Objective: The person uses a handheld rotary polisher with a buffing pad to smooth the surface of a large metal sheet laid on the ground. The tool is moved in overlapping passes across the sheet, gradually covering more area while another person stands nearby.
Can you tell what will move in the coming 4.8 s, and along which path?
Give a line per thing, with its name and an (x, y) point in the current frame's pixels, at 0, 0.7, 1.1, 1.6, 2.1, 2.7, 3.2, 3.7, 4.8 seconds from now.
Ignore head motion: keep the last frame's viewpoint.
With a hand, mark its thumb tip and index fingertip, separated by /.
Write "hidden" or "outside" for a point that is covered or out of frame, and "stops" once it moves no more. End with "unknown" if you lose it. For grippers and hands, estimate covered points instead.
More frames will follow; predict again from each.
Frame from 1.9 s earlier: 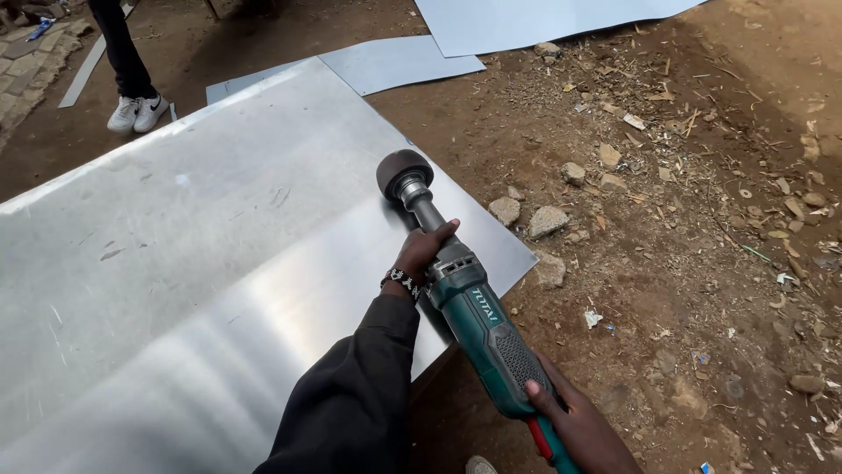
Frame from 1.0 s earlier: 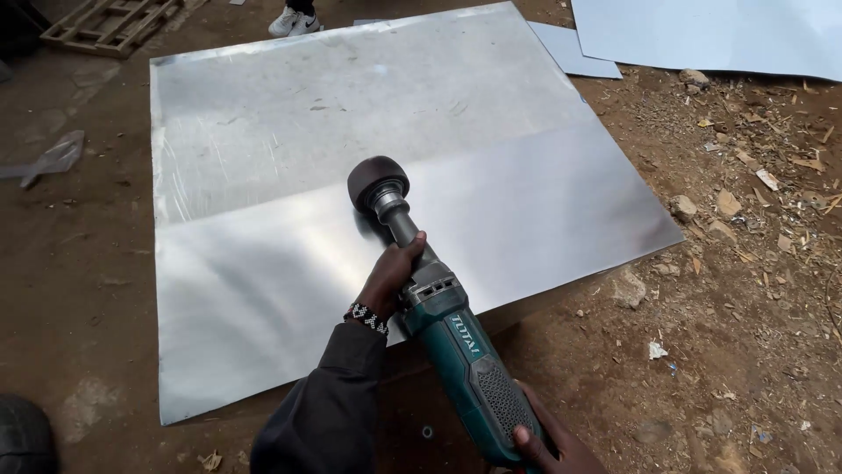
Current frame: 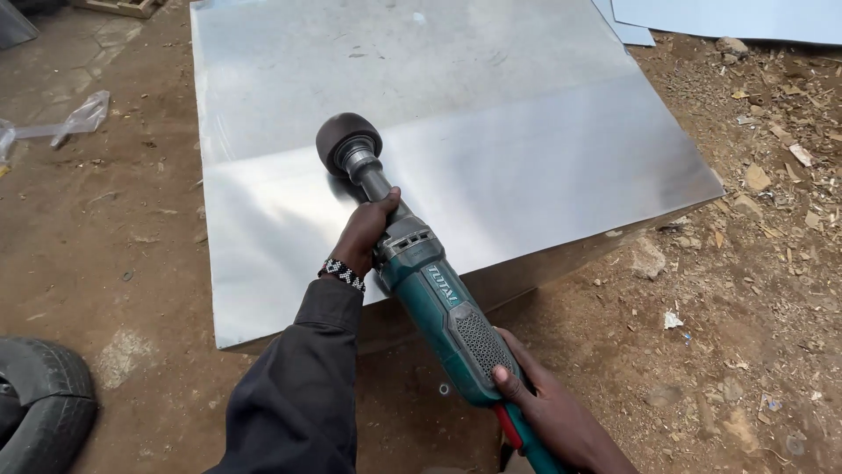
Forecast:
teal rotary polisher: (416, 265) (643, 203) (675, 197) (532, 250) (344, 302) (371, 293) (573, 246) (673, 214) (416, 298)
left hand: (398, 188)/(403, 207) (648, 136)/(636, 154) (689, 136)/(672, 152) (538, 162)/(532, 178) (321, 219)/(330, 232) (348, 213)/(354, 225) (577, 168)/(567, 188) (688, 151)/(670, 168) (404, 220)/(407, 227)
right hand: (500, 362)/(494, 324) (711, 288)/(694, 275) (733, 276)/(715, 273) (578, 363)/(583, 328) (415, 403)/(434, 350) (443, 382)/(453, 344) (632, 343)/(625, 318) (727, 296)/(709, 288) (482, 411)/(486, 359)

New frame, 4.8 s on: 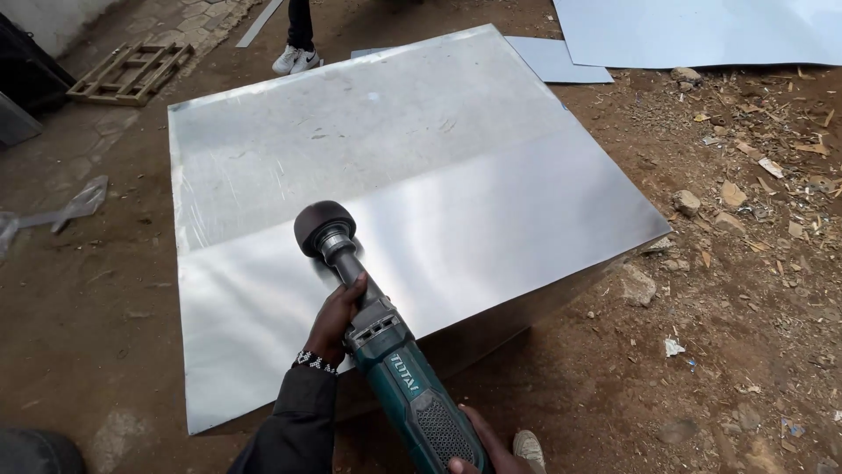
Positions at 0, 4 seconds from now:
teal rotary polisher: (384, 349) (546, 232)
left hand: (366, 274)/(373, 280) (559, 169)/(551, 185)
right hand: (454, 459)/(461, 403) (578, 315)/(586, 307)

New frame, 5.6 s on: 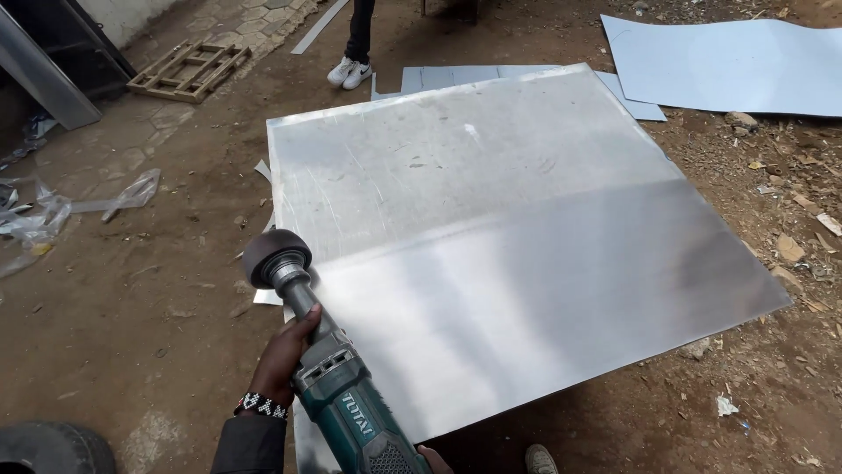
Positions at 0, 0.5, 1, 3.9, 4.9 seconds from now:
teal rotary polisher: (335, 390) (538, 323) (657, 288) (678, 262) (487, 307)
left hand: (319, 307)/(328, 317) (551, 245)/(531, 274) (689, 215)/(671, 230) (705, 198)/(686, 213) (493, 232)/(489, 247)

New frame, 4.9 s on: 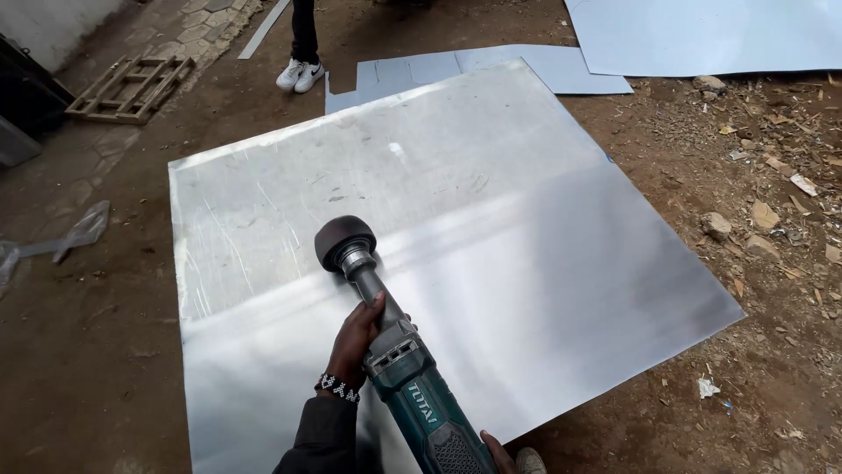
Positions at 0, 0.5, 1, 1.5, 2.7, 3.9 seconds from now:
teal rotary polisher: (403, 375) (236, 446) (431, 361) (590, 282) (444, 356) (474, 346)
left hand: (401, 289)/(405, 299) (203, 363)/(237, 370) (412, 283)/(416, 290) (607, 211)/(593, 226) (438, 275)/(437, 284) (461, 268)/(460, 277)

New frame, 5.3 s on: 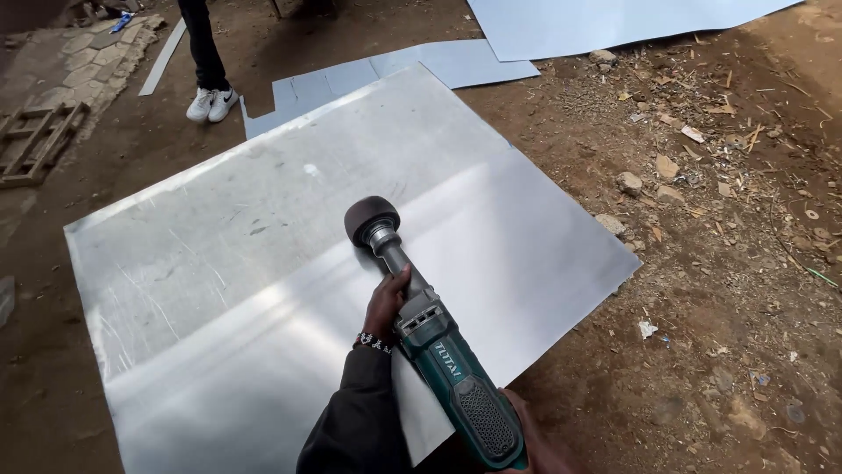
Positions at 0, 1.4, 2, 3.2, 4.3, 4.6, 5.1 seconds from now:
teal rotary polisher: (429, 340) (396, 372) (515, 269) (344, 416) (385, 394) (468, 324) (548, 253)
left hand: (410, 266)/(412, 273) (370, 299)/(374, 302) (515, 205)/(510, 215) (314, 342)/(319, 334) (358, 318)/(364, 323) (466, 245)/(452, 271) (551, 193)/(542, 206)
right hand: (483, 466)/(499, 385) outside/(469, 413) (538, 384)/(560, 330) outside/(419, 455) outside/(463, 432) (523, 438)/(528, 369) (563, 361)/(586, 315)

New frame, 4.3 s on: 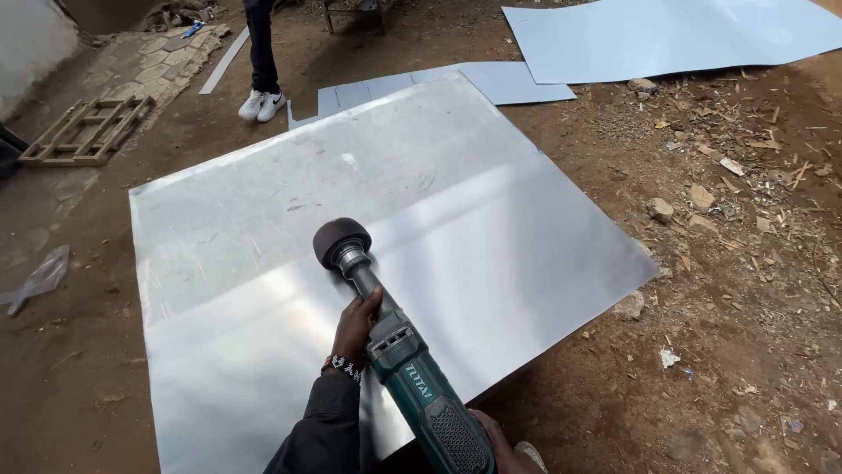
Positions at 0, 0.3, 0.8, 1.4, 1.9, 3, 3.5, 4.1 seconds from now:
teal rotary polisher: (399, 359) (482, 305) (566, 248) (489, 324) (279, 454) (476, 325) (558, 268) (507, 314)
left hand: (381, 287)/(385, 294) (487, 229)/(471, 253) (573, 193)/(564, 206) (479, 250)/(480, 258) (245, 374)/(263, 367) (470, 254)/(463, 272) (558, 208)/(551, 221) (513, 233)/(512, 246)
right hand: outside/(468, 407) (526, 417)/(537, 359) (571, 347)/(599, 310) (520, 426)/(535, 376) outside (523, 452)/(533, 380) (579, 378)/(602, 329) (526, 408)/(542, 391)

